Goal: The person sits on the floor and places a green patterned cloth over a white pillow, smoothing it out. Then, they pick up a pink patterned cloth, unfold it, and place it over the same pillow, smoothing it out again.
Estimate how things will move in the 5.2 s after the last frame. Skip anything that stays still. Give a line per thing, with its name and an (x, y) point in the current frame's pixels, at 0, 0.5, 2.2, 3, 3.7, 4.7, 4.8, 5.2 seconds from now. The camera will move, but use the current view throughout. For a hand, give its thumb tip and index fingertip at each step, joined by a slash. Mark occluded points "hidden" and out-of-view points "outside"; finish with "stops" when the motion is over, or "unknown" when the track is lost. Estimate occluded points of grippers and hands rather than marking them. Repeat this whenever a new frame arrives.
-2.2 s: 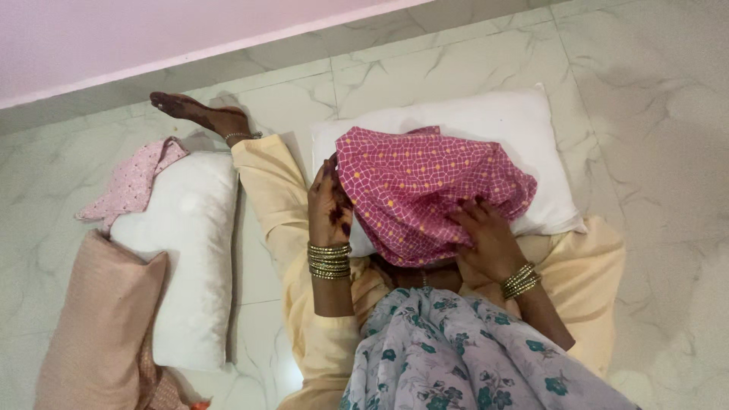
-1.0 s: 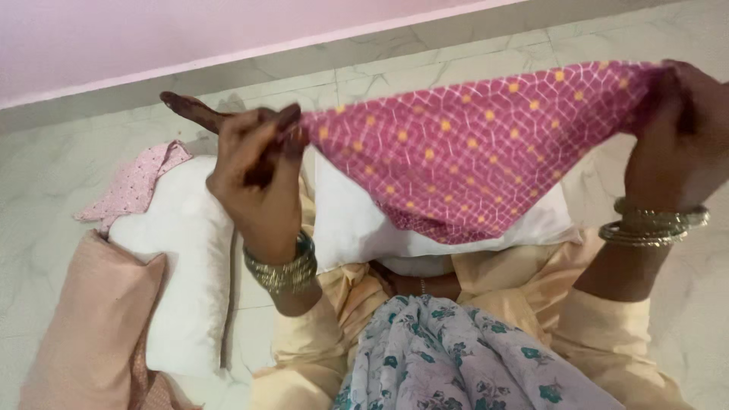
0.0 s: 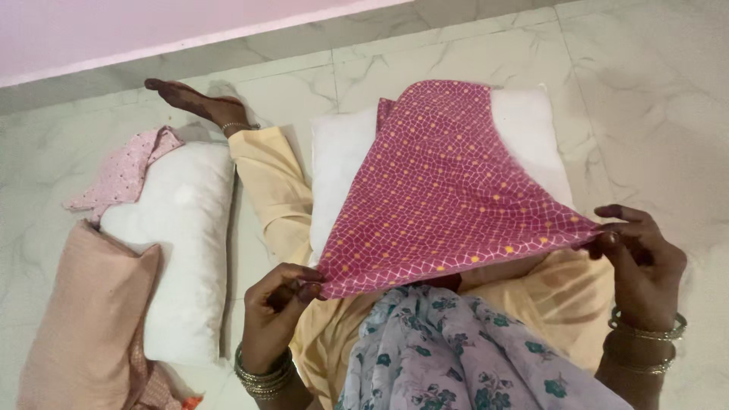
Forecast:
magenta patterned cloth: (442, 199) (444, 173) (455, 182) (442, 198) (434, 193) (437, 201) (443, 202) (434, 193)
left hand: (316, 290)/(317, 278) (310, 170)/(311, 159) (186, 308)/(211, 287) (353, 164)/(350, 157) (339, 157)/(344, 162) (356, 131)/(349, 120) (356, 129)/(352, 126) (319, 141)/(324, 144)
right hand: (607, 238)/(600, 233) (567, 158)/(556, 149) (709, 254)/(688, 229) (437, 213)/(436, 188) (461, 169)/(481, 144) (451, 176)/(454, 145) (426, 180)/(427, 151) (500, 149)/(518, 126)

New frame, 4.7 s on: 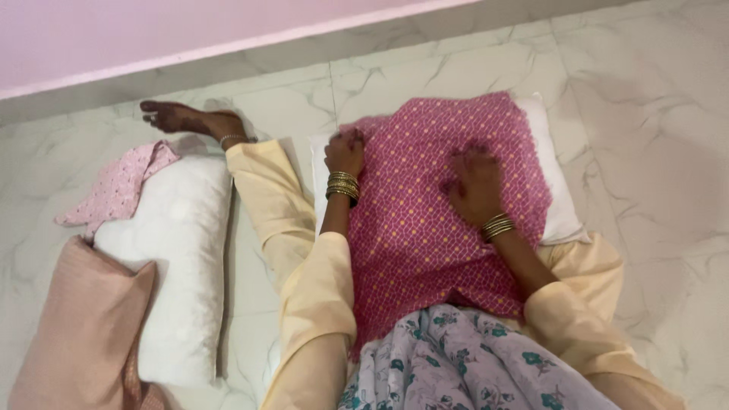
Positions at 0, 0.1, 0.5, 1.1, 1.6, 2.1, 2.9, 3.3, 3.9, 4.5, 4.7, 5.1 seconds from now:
magenta patterned cloth: (439, 211) (444, 212) (435, 201) (427, 200) (435, 203) (446, 166) (437, 102) (444, 173) (438, 180) (424, 181) (427, 187) (432, 201)
left hand: (355, 139)/(347, 128) (355, 137)/(350, 134) (317, 149)/(322, 152) (346, 201)/(347, 201) (347, 207)/(351, 204) (298, 168)/(280, 127) (260, 90)/(255, 74) (335, 254)/(335, 243) (405, 208)/(393, 179) (340, 185)/(315, 172) (333, 184)/(329, 177) (349, 253)/(344, 234)
right hand: (452, 186)/(456, 155) (427, 190)/(428, 161) (502, 159)/(520, 135) (471, 202)/(491, 175) (509, 190)/(535, 180) (636, 138)/(640, 107) (680, 52)/(679, 31) (560, 230)/(558, 214) (414, 213)/(418, 184) (500, 178)/(517, 156) (506, 177)/(512, 165) (526, 226)/(527, 212)

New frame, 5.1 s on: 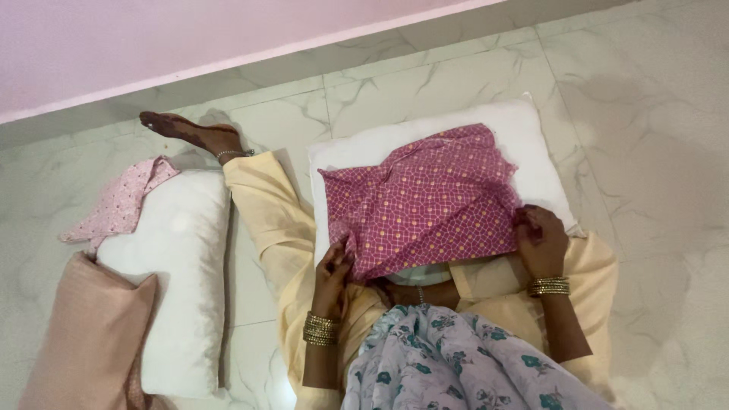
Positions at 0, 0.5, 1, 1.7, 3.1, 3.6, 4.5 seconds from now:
magenta patterned cloth: (427, 205) (421, 217) (432, 220) (481, 221) (503, 229) (470, 245) (457, 146)
left hand: (349, 259)/(343, 241) (387, 318)/(393, 304) (435, 319)/(449, 301) (361, 192)/(359, 182) (390, 268)/(397, 257) (376, 287)/(379, 268) (318, 115)/(319, 95)
right hand: (521, 225)/(520, 212) (486, 200)/(487, 178) (445, 244)/(451, 214) (586, 229)/(578, 232) (449, 209)/(428, 192) (514, 201)/(513, 192) (538, 69)/(530, 77)

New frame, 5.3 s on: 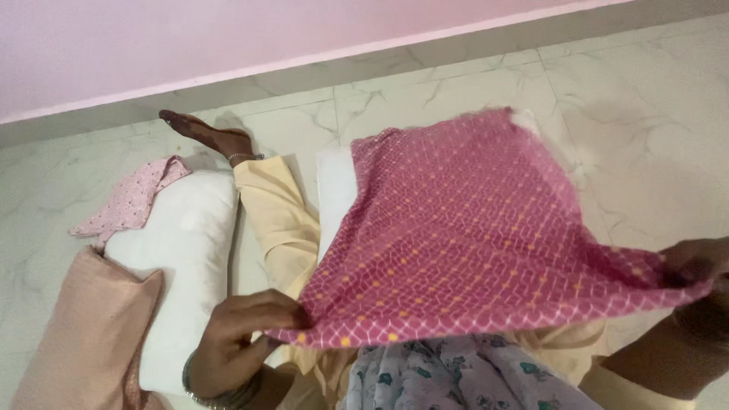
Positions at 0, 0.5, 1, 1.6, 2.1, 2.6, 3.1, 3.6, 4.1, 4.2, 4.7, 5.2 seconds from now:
magenta patterned cloth: (467, 239) (439, 157) (459, 282) (443, 218) (430, 196) (430, 196) (430, 197) (430, 200) (430, 200) (428, 200) (435, 198) (435, 198)
left hand: (280, 325)/(298, 312) (271, 170)/(274, 153) (296, 407)/(306, 400) (318, 191)/(324, 182) (397, 201)/(392, 177) (373, 235)/(352, 212) (342, 258)/(339, 255) (390, 243)/(380, 221) (388, 240)/(382, 226) (389, 241)/(381, 227) (388, 244)/(379, 228) (396, 221)/(387, 205)
right hand: (663, 239)/(655, 234) (637, 123)/(634, 110) unknown

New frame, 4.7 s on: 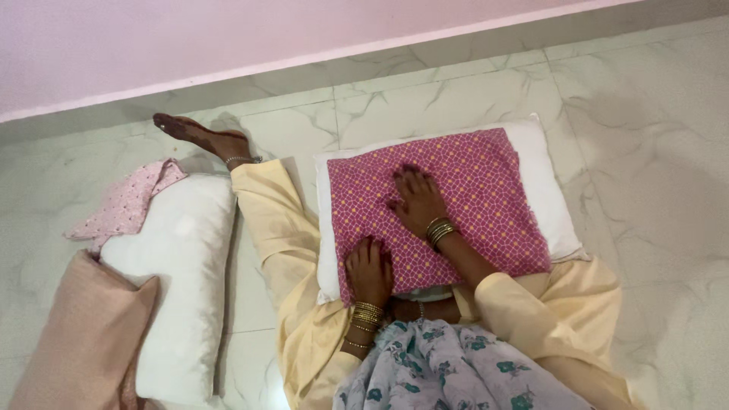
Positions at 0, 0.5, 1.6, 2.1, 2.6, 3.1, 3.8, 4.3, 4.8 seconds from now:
magenta patterned cloth: (435, 212) (435, 212) (435, 212) (435, 212) (435, 212) (435, 212) (443, 222) (455, 251) (434, 210)
left hand: (387, 255)/(378, 238) (395, 231)/(385, 214) (408, 190)/(399, 166) (350, 201)/(331, 179) (411, 229)/(396, 202) (372, 244)/(344, 221) (346, 283)/(346, 267) (297, 208)/(299, 207) (400, 201)/(393, 174)
right hand: (395, 202)/(399, 174) (478, 172)/(495, 150) (426, 182)/(429, 157) (509, 165)/(527, 145) (432, 230)/(440, 200) (512, 222)/(534, 206) (555, 258)/(553, 231) (672, 191)/(641, 172) (432, 201)/(436, 178)

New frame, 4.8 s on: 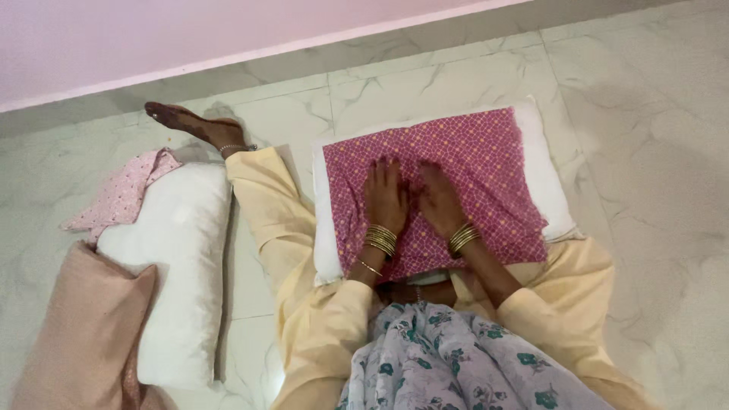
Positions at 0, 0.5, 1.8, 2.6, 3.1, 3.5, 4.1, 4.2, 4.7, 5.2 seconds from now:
magenta patterned cloth: (433, 194) (433, 194) (433, 194) (426, 206) (431, 144) (419, 136) (431, 182) stops
left hand: (395, 186)/(387, 159) (365, 205)/(348, 183) (369, 188)/(348, 165) (348, 183)/(310, 167) (314, 120)/(311, 105) (314, 203)/(309, 184) (394, 212)/(386, 186) (408, 211)/(396, 184) (410, 212)/(393, 188) (407, 217)/(389, 191)
right hand: (427, 186)/(430, 162) (485, 189)/(499, 162) (494, 160)/(509, 132) (486, 146)/(518, 129) (540, 75)/(538, 70) (564, 154)/(567, 144) (448, 219)/(442, 193) (419, 219)/(420, 190) (498, 177)/(521, 151) (434, 143)/(446, 118)

